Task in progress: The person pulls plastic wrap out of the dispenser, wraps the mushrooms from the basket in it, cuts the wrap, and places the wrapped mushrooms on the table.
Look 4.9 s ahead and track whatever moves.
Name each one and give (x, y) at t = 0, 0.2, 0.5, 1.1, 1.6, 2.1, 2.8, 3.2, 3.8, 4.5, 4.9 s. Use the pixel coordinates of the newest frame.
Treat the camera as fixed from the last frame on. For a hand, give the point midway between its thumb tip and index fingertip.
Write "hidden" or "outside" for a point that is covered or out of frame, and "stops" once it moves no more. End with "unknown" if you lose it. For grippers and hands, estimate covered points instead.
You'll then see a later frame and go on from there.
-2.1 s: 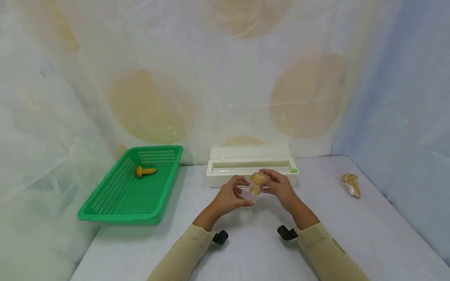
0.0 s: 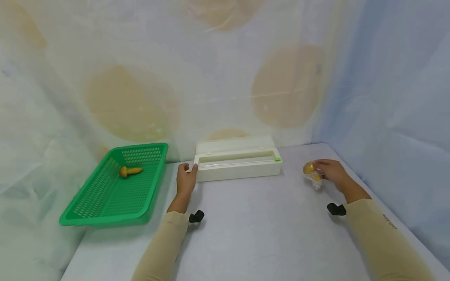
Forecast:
plastic-wrapped yellow mushroom: (312, 173) (322, 175) stops
green sliding cutter: (278, 159) (278, 159) (278, 159) (278, 159) (276, 160) (217, 167) (198, 169) stops
left hand: (197, 165) (198, 166) (199, 167) (199, 165) (199, 169) (199, 172) (200, 173) (203, 166) (210, 162) stops
right hand: (316, 162) (328, 163) (326, 165) (306, 162) (277, 162) (221, 169) (208, 168) (264, 156) (271, 160) (267, 161) (265, 160)

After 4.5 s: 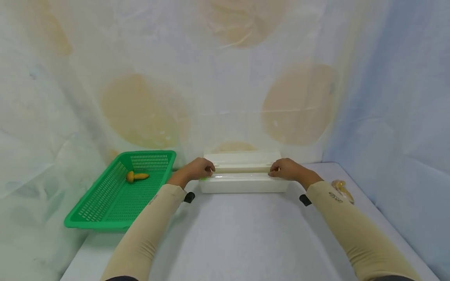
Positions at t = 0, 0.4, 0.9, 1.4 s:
right hand: (274, 175) (272, 174) (272, 165) unknown

